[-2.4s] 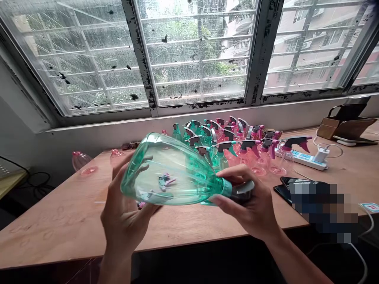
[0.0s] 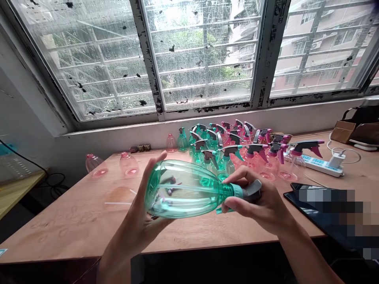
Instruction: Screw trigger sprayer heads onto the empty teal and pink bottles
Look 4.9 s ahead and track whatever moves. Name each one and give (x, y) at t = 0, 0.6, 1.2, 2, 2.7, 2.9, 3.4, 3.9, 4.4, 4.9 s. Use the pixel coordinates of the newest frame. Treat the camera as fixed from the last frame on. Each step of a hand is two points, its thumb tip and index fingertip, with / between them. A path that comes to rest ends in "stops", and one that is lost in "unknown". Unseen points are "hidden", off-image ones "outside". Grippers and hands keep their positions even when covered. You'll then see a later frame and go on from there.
left hand: (181, 211)/(155, 159) (182, 213)/(155, 158) (185, 219)/(162, 160) (187, 217)/(159, 158) (180, 207)/(156, 159) (187, 212)/(164, 158) (186, 211)/(168, 159) (185, 210)/(166, 160) (179, 205)/(168, 162) (182, 205)/(172, 167)
right hand: (220, 204)/(225, 191) (219, 201)/(223, 188) (221, 201)/(225, 188) (224, 196)/(226, 185) (225, 195)/(226, 188) (221, 197)/(225, 186) (224, 194)/(227, 184) (227, 191)/(229, 184) (223, 196)/(226, 186) (221, 196)/(225, 187)

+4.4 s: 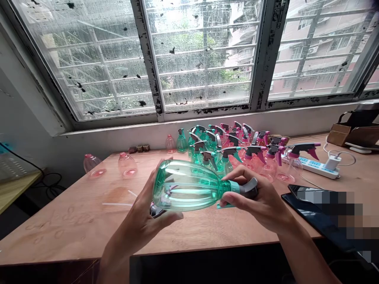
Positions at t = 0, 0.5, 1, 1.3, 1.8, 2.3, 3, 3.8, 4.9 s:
left hand: (178, 206)/(168, 163) (181, 206)/(172, 168) (181, 211)/(163, 160) (187, 219)/(159, 158) (190, 214)/(165, 156) (187, 212)/(161, 156) (183, 208)/(157, 156) (184, 208)/(157, 158) (186, 215)/(161, 157)
right hand: (222, 197)/(225, 187) (220, 197)/(224, 188) (221, 198)/(224, 189) (217, 204)/(223, 189) (220, 199)/(225, 187) (217, 199)/(225, 185) (218, 199)/(224, 187) (220, 198)/(225, 185) (217, 199)/(222, 186)

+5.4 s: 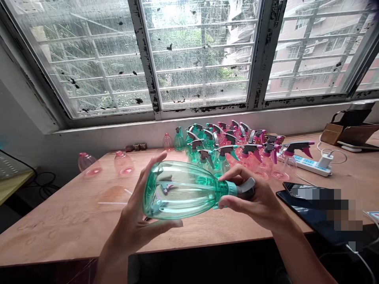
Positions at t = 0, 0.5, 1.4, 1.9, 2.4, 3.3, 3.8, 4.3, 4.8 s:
teal plastic bottle: (182, 190) (182, 192) (183, 184) (182, 185) (183, 185) (183, 181) (182, 181) (182, 182) (183, 185)
left hand: (182, 219)/(158, 158) (180, 220)/(153, 158) (184, 208)/(162, 154) (183, 207)/(159, 154) (184, 207)/(160, 154) (186, 207)/(164, 154) (183, 204)/(156, 153) (182, 208)/(155, 154) (181, 211)/(153, 154)

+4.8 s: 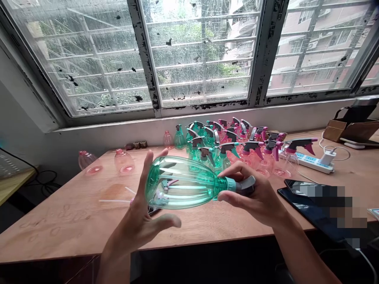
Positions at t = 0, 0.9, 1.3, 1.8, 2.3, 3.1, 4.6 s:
left hand: (181, 208)/(152, 152) (180, 199)/(154, 154) (179, 199)/(153, 154) (177, 199)/(150, 154) (182, 202)/(152, 152) (178, 207)/(154, 154) (177, 201)/(153, 156)
right hand: (214, 196)/(220, 183) (214, 192)/(219, 181) (215, 191)/(219, 181) (217, 191)/(220, 183) (219, 189)/(223, 179) (216, 194)/(221, 183) (218, 188)/(221, 178)

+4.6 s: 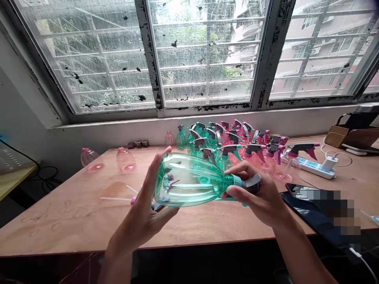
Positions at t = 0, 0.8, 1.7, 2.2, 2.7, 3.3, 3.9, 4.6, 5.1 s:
teal plastic bottle: (191, 180) (190, 168) (196, 177) (193, 169) (198, 193) (161, 153) (183, 144) stops
gray and teal trigger sprayer head: (250, 185) (240, 192) (246, 193) (249, 180) (230, 194) (158, 128) (183, 130) stops
pink plastic bottle: (169, 140) (169, 140) (169, 140) (169, 140) (169, 140) (169, 140) (169, 140) (173, 136) (163, 132)
left hand: (180, 200)/(159, 154) (176, 188)/(168, 157) (177, 192)/(172, 168) (175, 189)/(170, 165) (205, 207)/(210, 179) (167, 151)/(157, 143) (182, 142)/(178, 140) (173, 138)/(169, 135) (162, 131)/(159, 128)
right hand: (223, 188)/(225, 179) (223, 177)/(222, 178) (230, 174)/(227, 185) (222, 185)/(223, 178) (214, 205)/(214, 190) (232, 185)/(228, 160) (254, 184)/(246, 173) (176, 190)/(171, 186) (163, 184)/(161, 180)

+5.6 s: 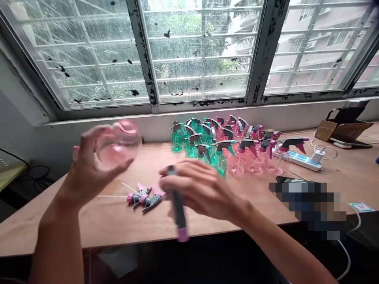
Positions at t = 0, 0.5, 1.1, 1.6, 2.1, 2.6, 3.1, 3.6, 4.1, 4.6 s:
pink plastic bottle: (118, 146) (169, 190) (164, 184) (169, 184) (170, 187) (173, 182) (174, 175) (177, 166) (179, 177) (176, 173)
gray and pink trigger sprayer head: (177, 205) (342, 178) (232, 192) (239, 203) (249, 205) (255, 201) (245, 192) (246, 182) (247, 177) (244, 172)
left hand: (140, 164)/(115, 126) (171, 200)/(166, 167) (175, 207)/(143, 153) (173, 209)/(145, 151) (174, 202)/(138, 154) (169, 199)/(142, 155) (164, 189)/(148, 154) (164, 186)/(151, 167) (161, 185)/(153, 169) (160, 189)/(153, 171)
right hand: (171, 192)/(161, 183) (298, 159)/(329, 132) (205, 189)/(211, 171) (204, 197)/(212, 178) (210, 197)/(215, 182) (209, 196)/(216, 180) (208, 188)/(216, 175) (213, 182)/(216, 177) (215, 184)/(215, 186) (213, 176)/(212, 181)

